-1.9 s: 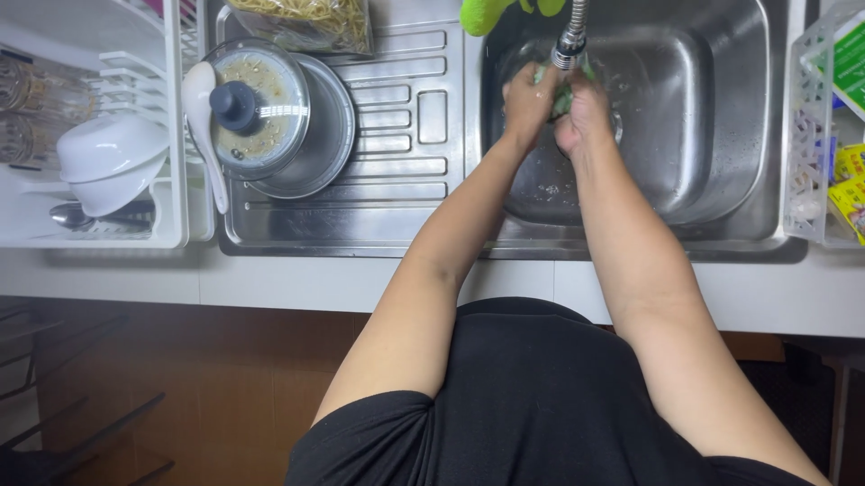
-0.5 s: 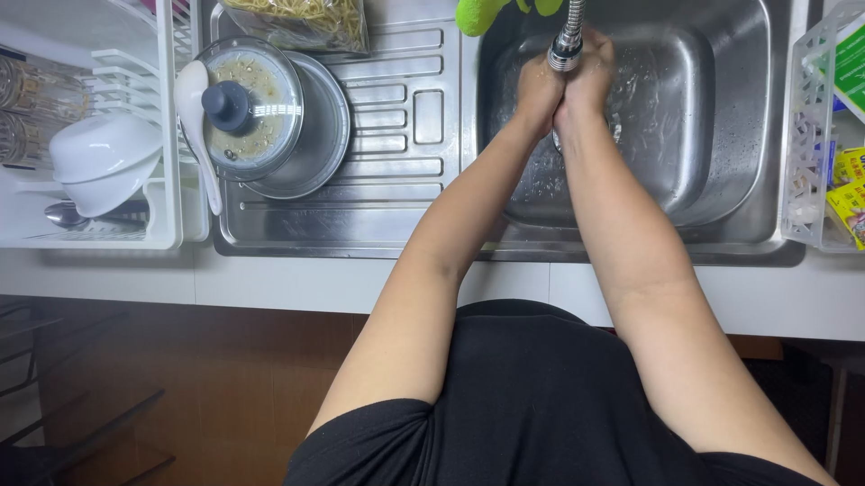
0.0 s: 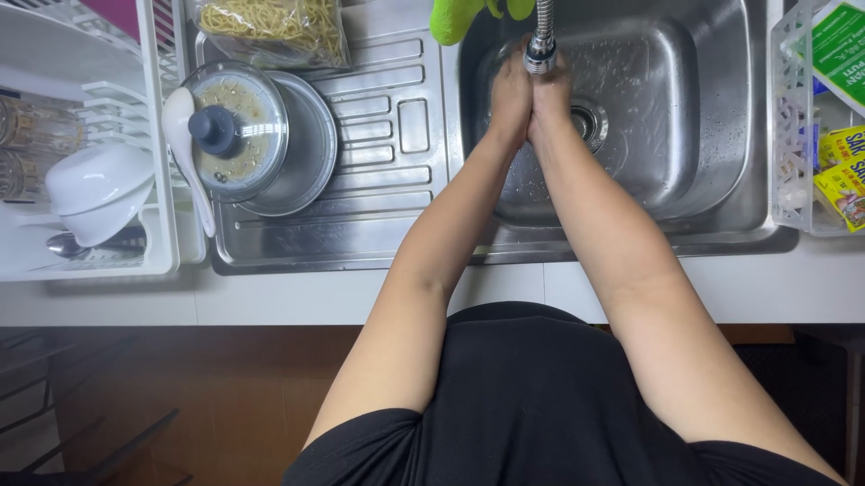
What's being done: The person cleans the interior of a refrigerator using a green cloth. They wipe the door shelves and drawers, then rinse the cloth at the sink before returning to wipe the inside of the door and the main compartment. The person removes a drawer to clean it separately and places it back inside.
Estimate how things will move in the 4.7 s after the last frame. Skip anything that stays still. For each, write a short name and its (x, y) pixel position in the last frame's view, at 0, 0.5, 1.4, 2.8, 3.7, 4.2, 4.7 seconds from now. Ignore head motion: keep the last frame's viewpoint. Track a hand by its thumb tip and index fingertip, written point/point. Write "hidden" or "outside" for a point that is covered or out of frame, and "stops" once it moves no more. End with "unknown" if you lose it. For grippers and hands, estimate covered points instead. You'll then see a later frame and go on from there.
green and white striped cloth: hidden hidden (511, 100) (510, 97) (536, 131) (542, 114) (551, 151)
left hand: (516, 48)/(530, 48) (536, 45)/(521, 26) (513, 82)/(516, 89) (489, 31)/(487, 38) (501, 18)/(491, 28) (541, 116)/(553, 112) (532, 101)/(527, 101)
right hand: (530, 50)/(528, 51) (548, 54)/(533, 53) (521, 77)/(525, 54) (519, 70)/(513, 65) (546, 77)/(544, 97) (555, 85)/(544, 81) (588, 116)/(538, 112)

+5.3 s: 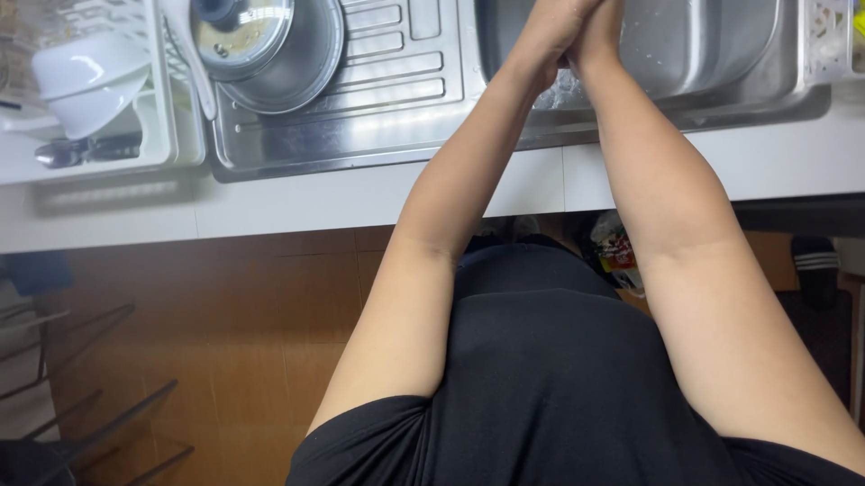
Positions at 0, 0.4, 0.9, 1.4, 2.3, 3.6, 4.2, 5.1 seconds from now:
green and white striped cloth: hidden hidden hidden hidden (622, 2) (771, 180) (778, 168) (775, 191)
gray refrigerator door with clear shelves: hidden hidden hidden hidden hidden outside (856, 120) outside
left hand: outside/(604, 5) outside outside/(583, 8) outside (631, 2)/outside (778, 122)/(812, 151) (774, 122)/(803, 144) (781, 165)/(780, 173)
right hand: outside outside/(555, 20) outside/(547, 34) outside/(563, 8) (709, 89)/(706, 54) outside outside outside

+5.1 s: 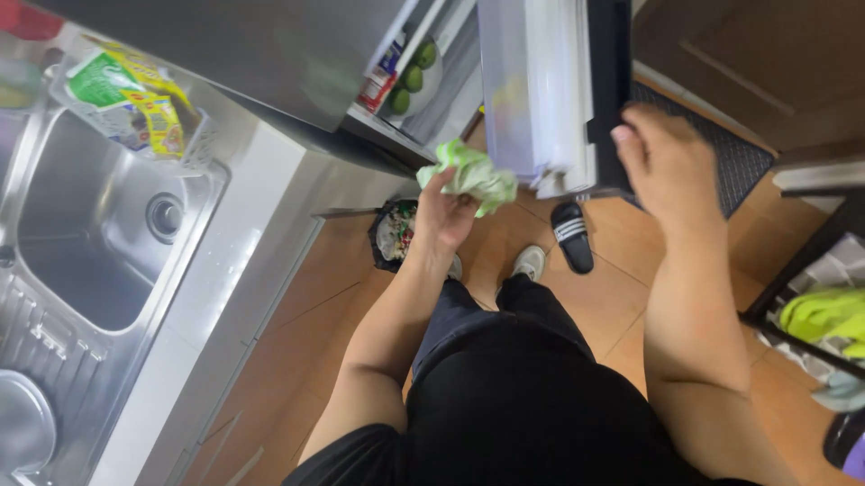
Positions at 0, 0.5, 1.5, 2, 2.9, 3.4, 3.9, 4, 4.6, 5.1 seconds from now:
green and white striped cloth: (470, 177) (593, 231) (770, 176) (717, 178) (667, 114) (654, 99) (730, 138) (714, 130) stops
gray refrigerator door with clear shelves: (568, 92) (706, 168) (812, 116) (812, 116) (812, 116) (812, 116) (806, 93) (809, 97) (810, 100) (819, 101)
left hand: (446, 170)/(461, 163) (558, 240)/(576, 195) (763, 203)/(774, 186) (720, 218)/(747, 206) (692, 140)/(697, 112) (671, 128)/(679, 97) (743, 162)/(761, 156) (731, 152)/(748, 142) (724, 148)/(745, 135) (741, 144)/(759, 135)
right hand: (614, 133)/(624, 118) (839, 201)/outside (853, 255)/outside (758, 218)/(779, 204) (724, 202)/(757, 193) (736, 203)/(759, 202) (734, 197)/(750, 194) (735, 196)/(754, 191) stops

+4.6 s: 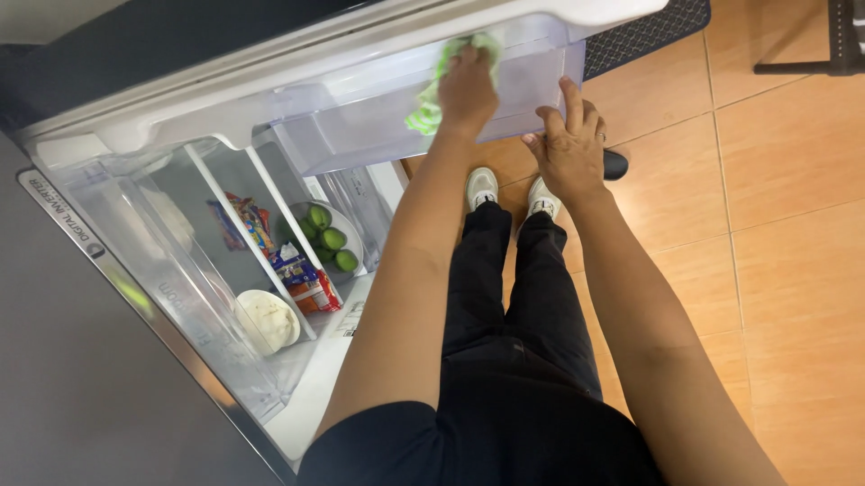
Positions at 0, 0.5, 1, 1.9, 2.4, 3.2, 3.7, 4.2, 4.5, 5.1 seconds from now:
green and white striped cloth: (443, 81) (446, 77) (473, 72) (477, 79) (504, 66) (472, 87) (432, 76) (479, 70) (418, 84) (421, 91)
left hand: (481, 86)/(486, 55) (491, 68)/(499, 41) (525, 72)/(542, 39) (527, 71)/(541, 40) (519, 63)/(510, 40) (503, 98)/(524, 88) (467, 78)/(473, 43) (519, 75)/(532, 43) (461, 75)/(455, 52) (470, 77)/(447, 62)
right hand: (523, 138)/(540, 111) (519, 138)/(535, 110) (514, 140)/(529, 110) (513, 147)/(529, 112) (524, 147)/(534, 109) (521, 149)/(529, 108) (522, 146)/(531, 106) (524, 152)/(530, 110) (524, 151)/(531, 111) (518, 155)/(526, 115)

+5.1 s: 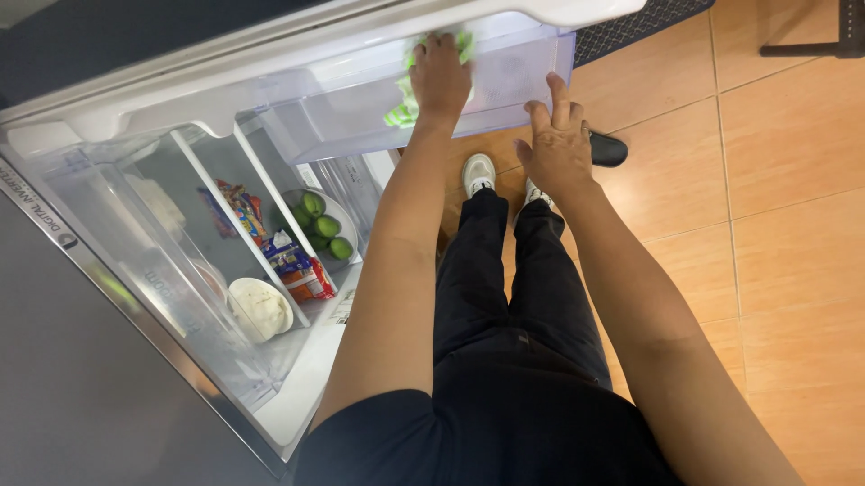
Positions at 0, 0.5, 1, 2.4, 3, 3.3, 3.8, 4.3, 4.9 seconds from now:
green and white striped cloth: (422, 77) (414, 82) (408, 81) (413, 73) (448, 65) (434, 63) (460, 61) (453, 59) (506, 56)
gray refrigerator door with clear shelves: (395, 49) (397, 46) (393, 42) (397, 37) (402, 31) stops
left hand: (472, 63)/(450, 47) (470, 58)/(456, 43) (454, 50)/(459, 25) (460, 38)/(463, 19) (532, 22)/(532, 4) (489, 53)/(498, 34) (502, 66)/(519, 25) (495, 66)/(512, 21) (541, 49)/(548, 7)
right hand: (519, 146)/(529, 105) (518, 146)/(530, 105) (516, 143)/(528, 101) (515, 139)/(529, 94) (520, 141)/(533, 93) (520, 139)/(534, 93) (522, 139)/(534, 94) (523, 134)/(537, 89) (526, 141)/(541, 94)

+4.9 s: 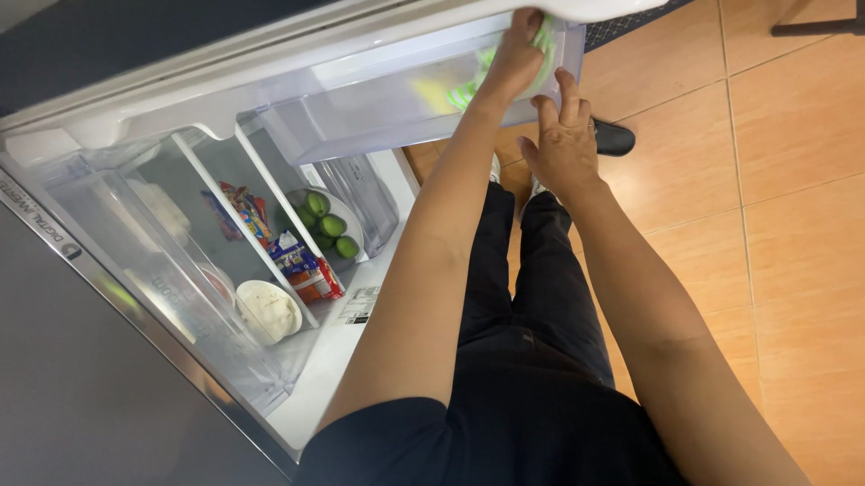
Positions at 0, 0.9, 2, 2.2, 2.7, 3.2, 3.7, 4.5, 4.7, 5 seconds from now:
green and white striped cloth: (500, 62) (538, 56) (524, 46) (508, 32) (506, 33) (489, 41) (483, 39) (556, 51) (558, 65) (565, 52)
gray refrigerator door with clear shelves: (395, 46) (403, 48) (399, 56) (396, 59) (391, 53) (391, 57) (401, 54) (411, 59) stops
left hand: (534, 52)/(539, 11) (532, 87)/(540, 42) (513, 38)/(500, 24) (529, 52)/(527, 14) (527, 75)/(542, 66) (538, 50)/(540, 10) (520, 43)/(524, 34) (550, 56)/(560, 14) (561, 62)/(555, 15) (555, 61)/(554, 6)
right hand: (523, 144)/(535, 98) (529, 139)/(543, 96) (530, 141)/(544, 95) (527, 143)/(541, 94) (523, 140)/(536, 97) (523, 140)/(537, 96) (529, 145)/(545, 102) (535, 147)/(553, 105) stops

